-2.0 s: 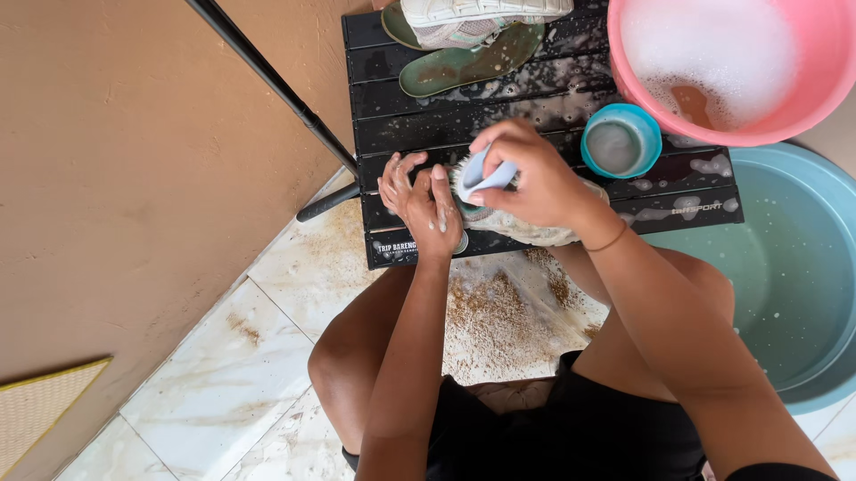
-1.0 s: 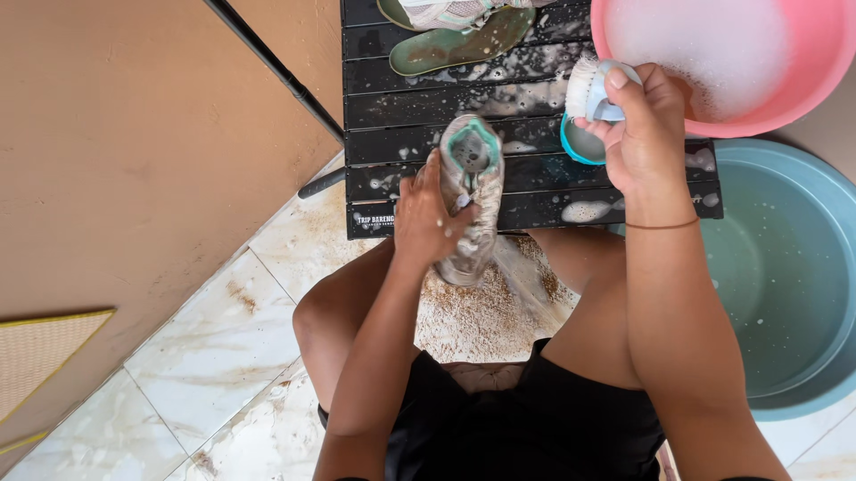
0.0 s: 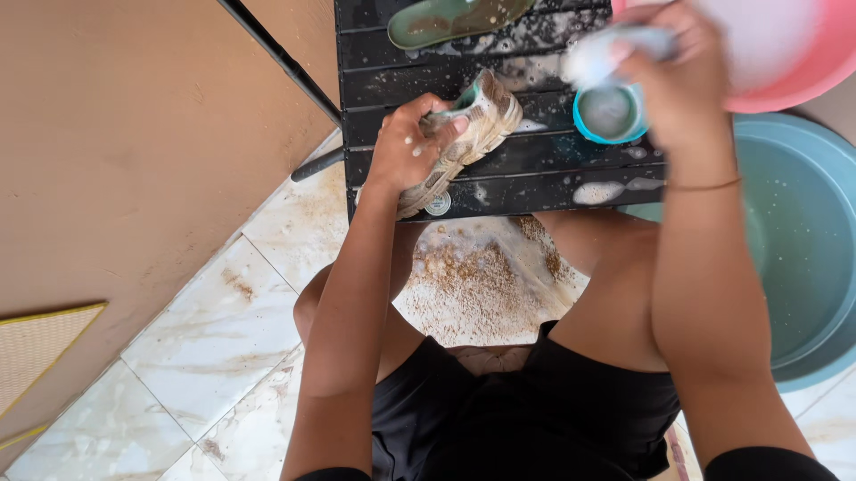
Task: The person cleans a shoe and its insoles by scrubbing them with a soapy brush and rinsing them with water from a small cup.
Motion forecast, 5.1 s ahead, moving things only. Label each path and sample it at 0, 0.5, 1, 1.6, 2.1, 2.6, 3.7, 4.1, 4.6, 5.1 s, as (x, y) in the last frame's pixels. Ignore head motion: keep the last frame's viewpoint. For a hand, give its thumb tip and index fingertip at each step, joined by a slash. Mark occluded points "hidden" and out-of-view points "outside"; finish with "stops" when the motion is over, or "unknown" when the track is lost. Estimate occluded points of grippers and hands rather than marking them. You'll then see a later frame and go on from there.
soapy beige sneaker with teal lining: (444, 150) (430, 130) (437, 169) (440, 164) (430, 162) (429, 159) (441, 165) (436, 165) (439, 173) (439, 173)
pale blue scrub brush: (613, 55) (484, 84) (503, 117) (495, 115) (459, 157) (458, 153) (499, 96) (480, 117) (474, 114) (471, 117)
left hand: (465, 121)/(451, 124) (475, 190)/(431, 93) (433, 220)/(451, 157) (437, 216)/(440, 142) (443, 210)/(430, 136) (442, 207)/(430, 134) (433, 215)/(441, 131) (472, 199)/(415, 133) (453, 215)/(419, 133) (452, 217)/(420, 135)
right hand: (613, 58)/(627, 31) (462, 107)/(492, 74) (481, 136)/(507, 93) (466, 131)/(493, 95) (436, 185)/(453, 151) (436, 179)/(452, 143) (480, 109)/(505, 78) (461, 138)/(477, 92) (456, 126)/(471, 87) (449, 128)/(464, 91)

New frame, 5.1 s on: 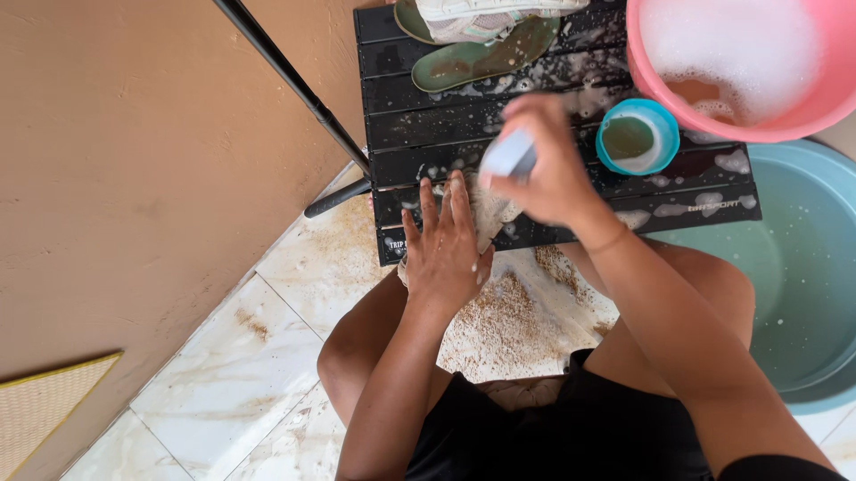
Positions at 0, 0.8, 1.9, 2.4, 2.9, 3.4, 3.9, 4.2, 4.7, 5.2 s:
soapy beige sneaker with teal lining: (475, 211) (474, 215) (471, 208) (461, 218) (456, 220) (461, 221) (457, 216) (453, 210) stops
pale blue scrub brush: (507, 158) (503, 176) (519, 170) (541, 165) (556, 179) (548, 182) (551, 179) (546, 183) (544, 188) (546, 194)
left hand: (489, 254)/(455, 176) (490, 256)/(459, 183) (486, 248)/(464, 175) (436, 257)/(467, 188) (470, 232)/(504, 210) (524, 234)/(500, 185) (512, 214)/(498, 200) (492, 196)/(490, 183) (468, 191)/(484, 173) (467, 193)/(487, 178)
right hand: (485, 169)/(499, 133) (483, 194)/(492, 153) (491, 194)/(507, 152) (539, 148)/(547, 141) (562, 164)/(565, 153) (550, 174)/(555, 159) (551, 172)/(560, 158) (521, 192)/(553, 179) (515, 197)/(542, 188) (522, 199)/(555, 193)

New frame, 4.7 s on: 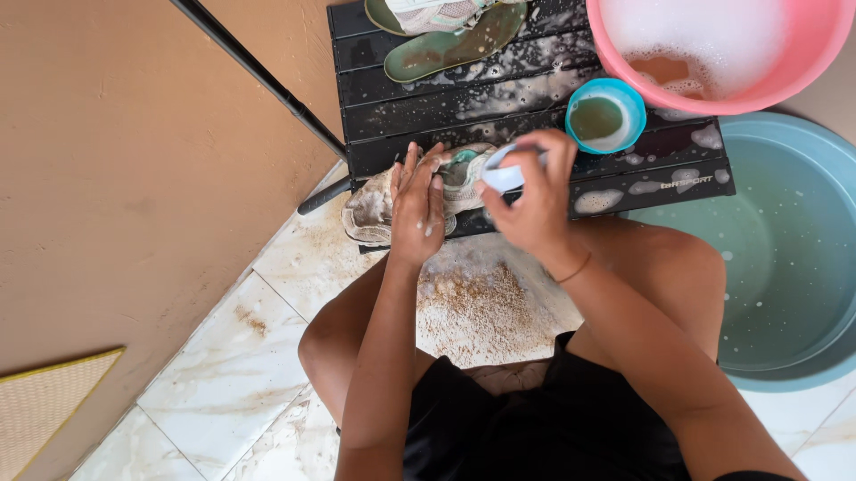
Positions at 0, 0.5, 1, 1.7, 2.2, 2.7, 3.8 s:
soapy beige sneaker with teal lining: (420, 191) (422, 193) (422, 192) (422, 192) (423, 192) (422, 192) (432, 164)
pale blue scrub brush: (507, 170) (510, 176) (504, 190) (509, 174) (520, 189) (527, 185) (521, 192)
left hand: (435, 176)/(451, 158) (435, 178)/(455, 163) (440, 181)/(456, 158) (435, 178)/(452, 153) (435, 181)/(455, 155) (472, 201)/(455, 159) (493, 229)/(472, 205)
right hand: (480, 180)/(505, 170) (488, 182)/(519, 175) (482, 192)/(508, 190) (486, 179)/(507, 175) (504, 198)/(533, 200) (512, 194)/(540, 192) (518, 187)/(527, 172)

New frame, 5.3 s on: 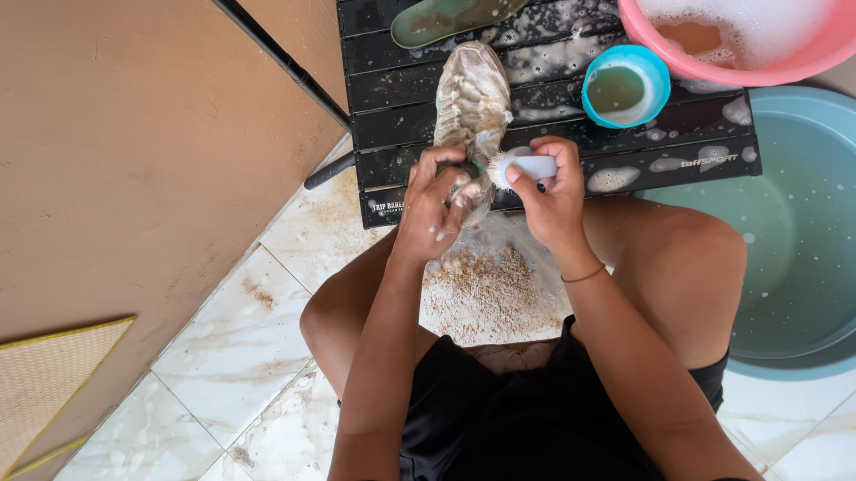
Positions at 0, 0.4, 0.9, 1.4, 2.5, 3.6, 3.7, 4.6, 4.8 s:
soapy beige sneaker with teal lining: (471, 131) (471, 128) (465, 118) (466, 120) (461, 116) stops
pale blue scrub brush: (522, 168) (498, 191) (505, 168) (489, 186) (480, 190) (500, 188) (503, 187) (507, 181) (495, 195)
left hand: (474, 190)/(470, 192) (447, 184)/(471, 188) (453, 160)/(465, 168) (483, 198)/(462, 149) (482, 197)/(454, 184) (491, 199)/(445, 179) (494, 198)/(448, 178) stops
right hand: (510, 168)/(534, 157) (473, 201)/(508, 187) (485, 174)/(517, 165) (464, 194)/(490, 176) (461, 209)/(483, 186) (473, 196)/(498, 186) (476, 191)/(503, 184) (487, 186)/(514, 183) (468, 202)/(489, 194)

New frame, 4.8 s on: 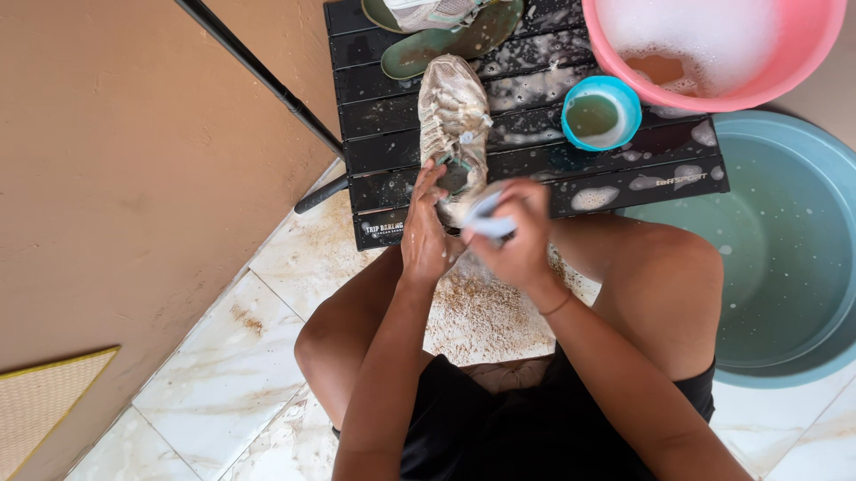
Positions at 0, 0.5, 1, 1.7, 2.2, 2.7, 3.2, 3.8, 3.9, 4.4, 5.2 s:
pale blue scrub brush: (488, 216) (501, 202) (506, 203) (515, 191) (510, 194) (508, 199) (503, 207) (479, 237) (502, 204) (507, 199) (482, 223)
left hand: (487, 224)/(447, 197) (486, 217)/(456, 192) (487, 218)/(455, 198) (487, 214)/(459, 192) (477, 213)/(451, 198) (480, 212)/(454, 194) (483, 214)/(455, 190) (472, 208)/(454, 190) (481, 214)/(457, 187) stops
right hand: (463, 223)/(482, 215) (480, 208)/(507, 208) (486, 209)/(515, 209) (498, 198)/(526, 198) (494, 203)/(520, 198) (488, 202)/(515, 203) (478, 209)/(503, 208) (459, 249)/(481, 237) (481, 213)/(508, 205) (485, 203)/(516, 207) (464, 225)/(482, 223)

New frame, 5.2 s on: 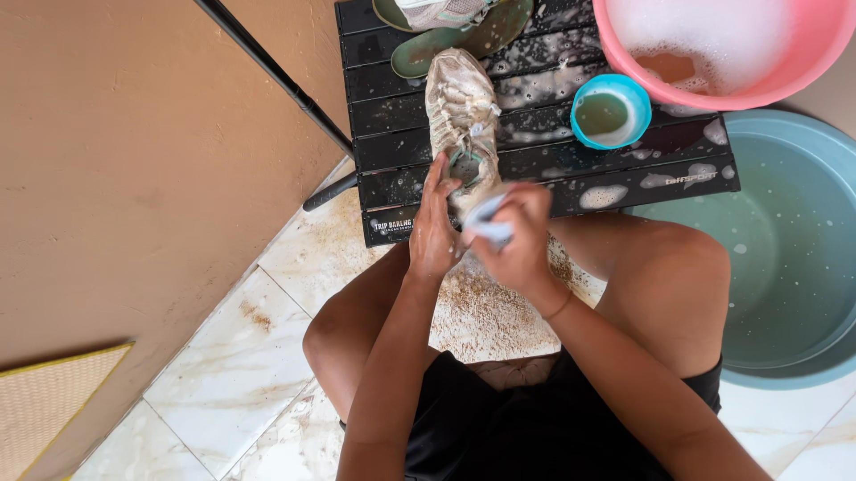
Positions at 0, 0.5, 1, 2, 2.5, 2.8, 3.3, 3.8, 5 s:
pale blue scrub brush: (486, 222) (537, 188) (551, 183) hidden hidden hidden hidden hidden hidden
small turquoise cup: (610, 112) (610, 112) (607, 118) (508, 159) (509, 183) (505, 190) (501, 199) (519, 191) (538, 182)
left hand: (485, 211)/(461, 185) (481, 214)/(459, 184) (473, 202)/(464, 186) (485, 215)/(459, 184) (479, 218)/(467, 172) (465, 212)/(465, 166) (475, 213)/(467, 176) (443, 205)/(458, 172) (473, 211)/(460, 172)
right hand: (468, 224)/(486, 222) (515, 193)/(547, 185) (603, 145)/(638, 117) (509, 199)/(527, 127) (512, 218)/(515, 152) (509, 222)/(513, 158) (505, 235)/(507, 151) (519, 233)/(527, 141) (537, 217)/(521, 144)

